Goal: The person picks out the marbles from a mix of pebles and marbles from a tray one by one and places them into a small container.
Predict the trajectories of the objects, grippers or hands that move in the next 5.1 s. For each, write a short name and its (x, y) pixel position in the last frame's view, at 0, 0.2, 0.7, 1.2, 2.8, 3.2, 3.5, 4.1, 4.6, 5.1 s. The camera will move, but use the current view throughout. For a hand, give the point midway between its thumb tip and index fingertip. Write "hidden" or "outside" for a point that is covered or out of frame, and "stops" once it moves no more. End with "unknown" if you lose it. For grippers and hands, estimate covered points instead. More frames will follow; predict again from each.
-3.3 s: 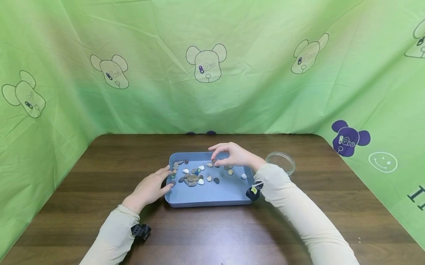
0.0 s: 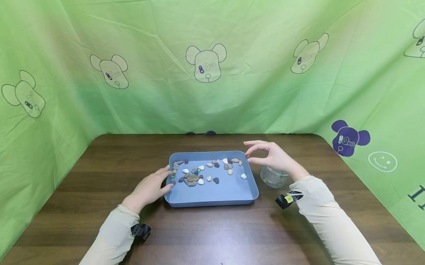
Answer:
dark glass marble: (248, 157) (250, 156) (257, 155) (265, 154) (285, 157) (285, 156) (285, 156) hidden hidden hidden
right hand: (258, 158) (261, 157) (268, 156) (276, 155) (295, 158) (295, 158) (295, 157) (290, 154) (271, 149) (255, 151)

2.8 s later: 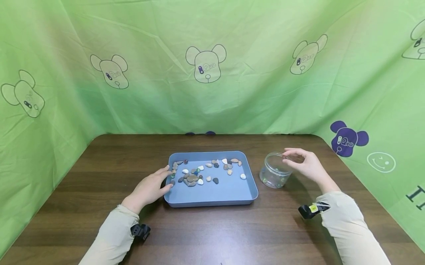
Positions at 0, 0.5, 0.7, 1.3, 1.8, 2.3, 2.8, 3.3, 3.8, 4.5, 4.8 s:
right hand: (295, 158) (294, 158) (295, 158) (289, 154) (271, 149) (254, 151) (236, 155) (222, 158) (215, 164) (211, 168) (211, 173)

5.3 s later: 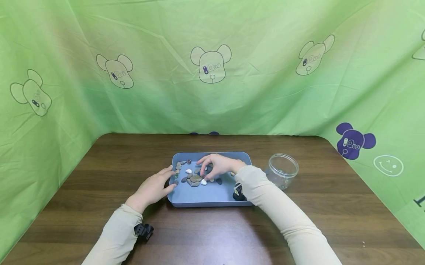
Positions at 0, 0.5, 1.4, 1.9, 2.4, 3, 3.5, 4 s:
dark greenish glass marble: (204, 177) (204, 177) (205, 169) (210, 165) (215, 162) (221, 161) (228, 160) (236, 159)
right hand: (215, 178) (215, 177) (218, 170) (222, 166) (227, 164) (233, 163) (239, 162) (248, 162)

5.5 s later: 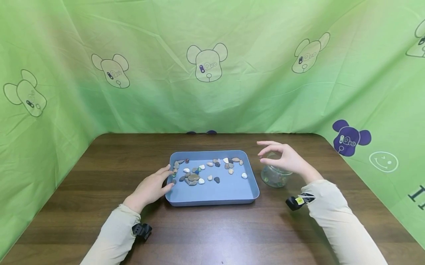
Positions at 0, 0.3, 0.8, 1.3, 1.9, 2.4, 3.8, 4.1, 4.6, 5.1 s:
dark greenish glass marble: (260, 158) (265, 158) (274, 158) (284, 157) (289, 160) hidden hidden hidden hidden hidden
right hand: (271, 159) (276, 159) (284, 160) (294, 159) (300, 162) (301, 161) (264, 149) (253, 150) (239, 152) (230, 153)

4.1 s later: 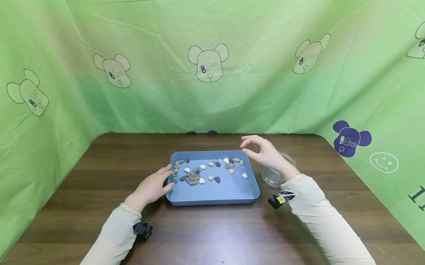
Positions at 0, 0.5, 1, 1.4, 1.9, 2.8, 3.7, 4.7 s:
right hand: (254, 150) (239, 152) (231, 153) (225, 155) (218, 156) (212, 163) (211, 169) (211, 170)

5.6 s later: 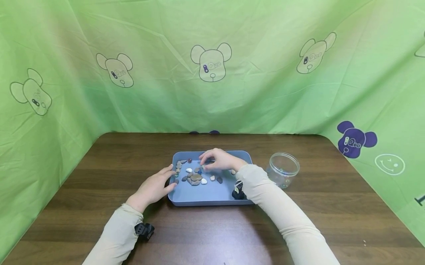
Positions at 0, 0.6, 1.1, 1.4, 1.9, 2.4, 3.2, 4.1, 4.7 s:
green glass marble: (203, 166) (207, 163) (211, 161) (212, 161) (216, 160) (220, 161) (229, 158) (243, 157) (253, 157)
right hand: (214, 167) (218, 163) (222, 162) (223, 162) (226, 161) (231, 161) (240, 160) (253, 159) (264, 159)

